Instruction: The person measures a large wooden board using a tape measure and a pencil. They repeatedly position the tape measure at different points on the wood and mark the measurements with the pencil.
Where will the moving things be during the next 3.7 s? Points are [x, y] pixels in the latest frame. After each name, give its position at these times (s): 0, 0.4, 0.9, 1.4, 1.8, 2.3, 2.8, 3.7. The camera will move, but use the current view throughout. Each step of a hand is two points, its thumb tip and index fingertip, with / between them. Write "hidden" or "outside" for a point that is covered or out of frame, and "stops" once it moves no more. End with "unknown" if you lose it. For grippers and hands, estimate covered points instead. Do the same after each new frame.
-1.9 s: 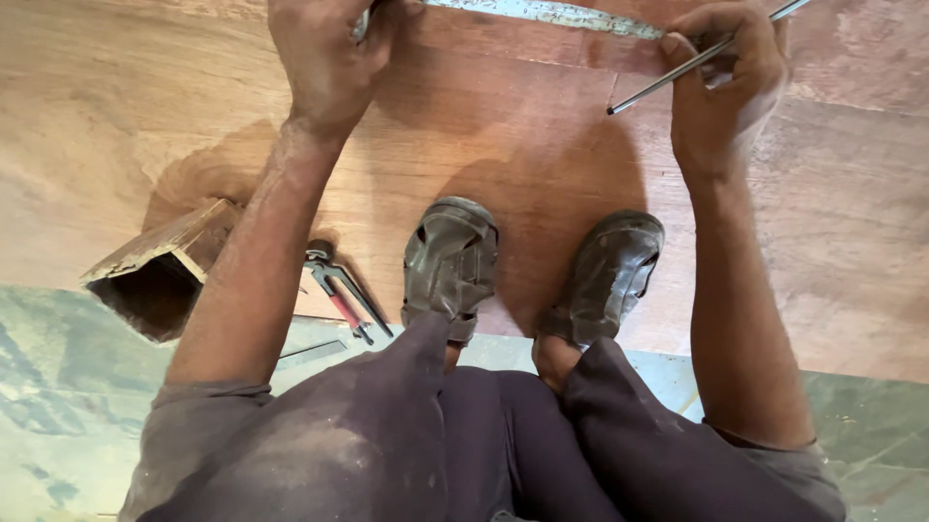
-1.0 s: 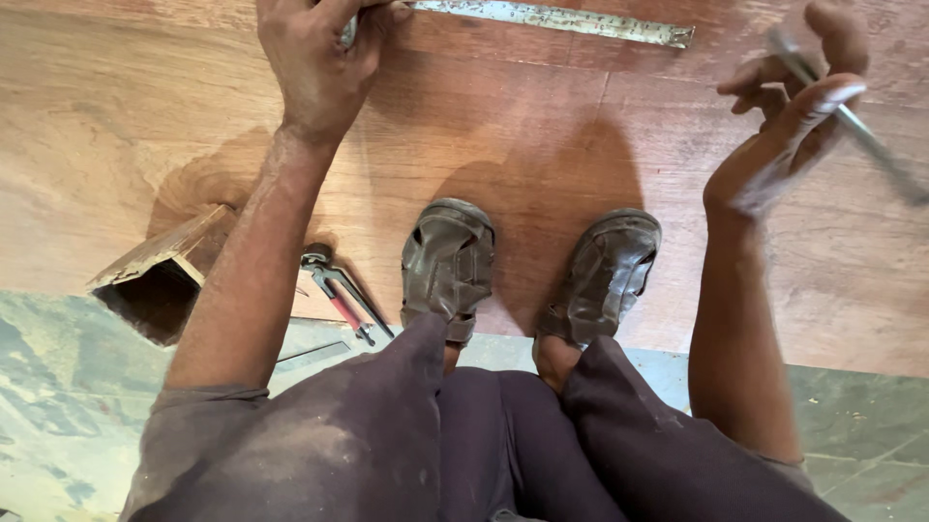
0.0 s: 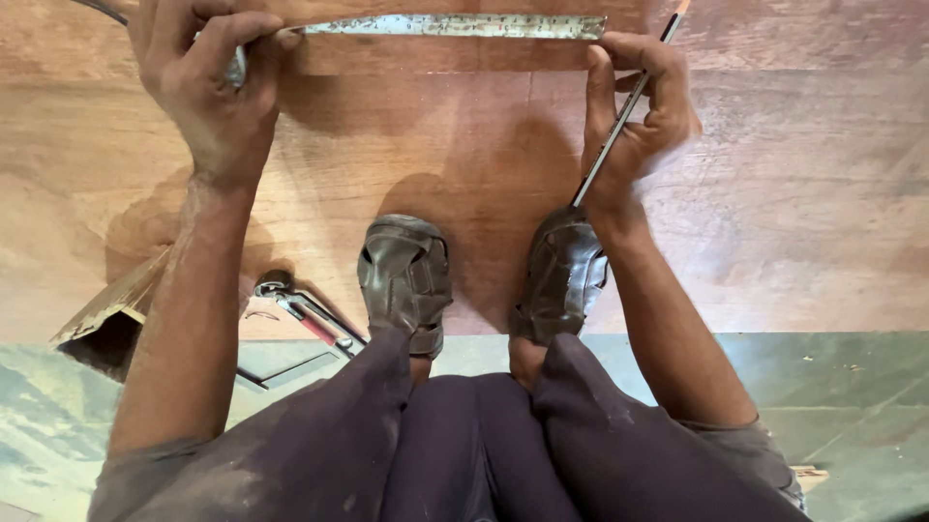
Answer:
black and silver striped pencil: [631, 101] [628, 98] [626, 90] [713, 92] [709, 94] [705, 96] [835, 112] [696, 104]
right hand: [597, 49]/[611, 43] [596, 41]/[613, 33] [609, 44]/[629, 29] [668, 45]/[660, 35] [660, 65]/[647, 45] [654, 66]/[642, 42] [806, 59]/[794, 38] [652, 62]/[641, 44]

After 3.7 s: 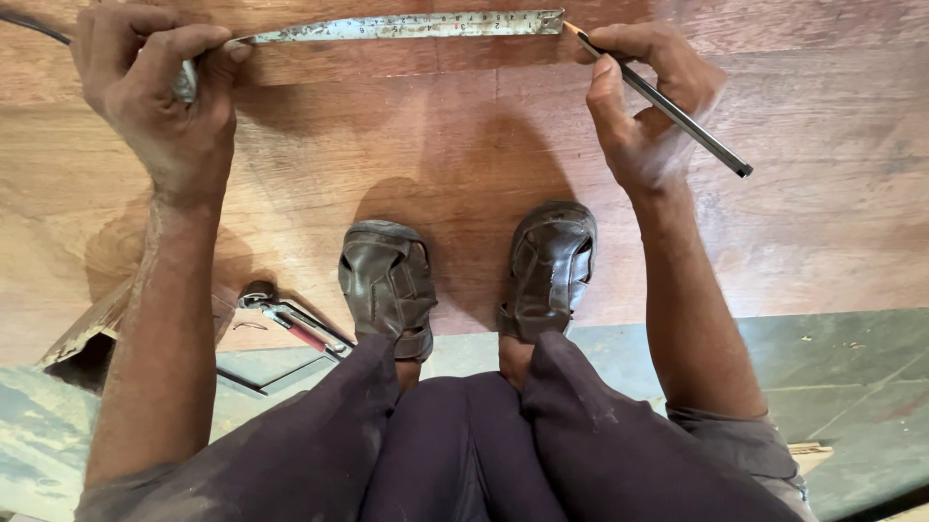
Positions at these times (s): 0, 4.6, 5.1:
black and silver striped pencil: [658, 99] [532, 163] [404, 112]
right hand: [611, 56]/[598, 38] [515, 124]/[491, 96] [352, 77]/[333, 60]

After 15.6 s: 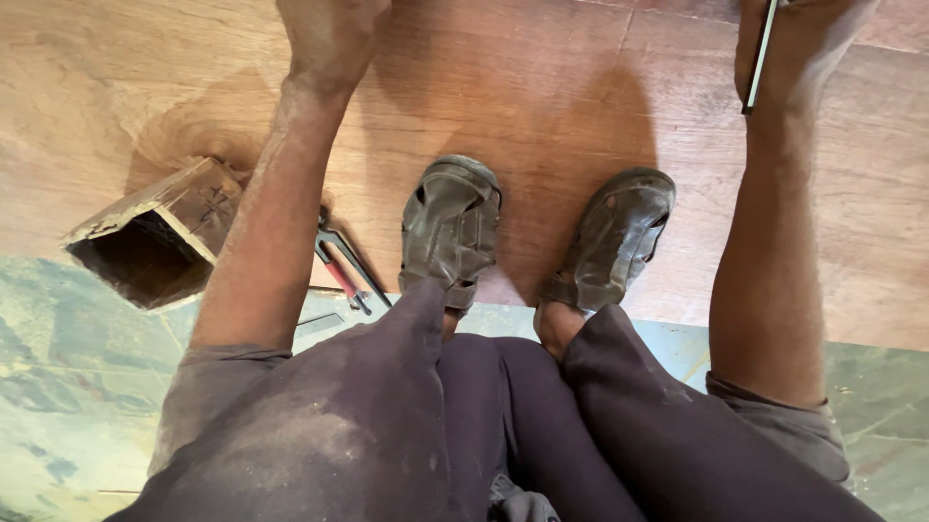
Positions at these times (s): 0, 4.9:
black and silver striped pencil: [765, 36] [716, 98]
right hand: outside [714, 71]/[737, 17]

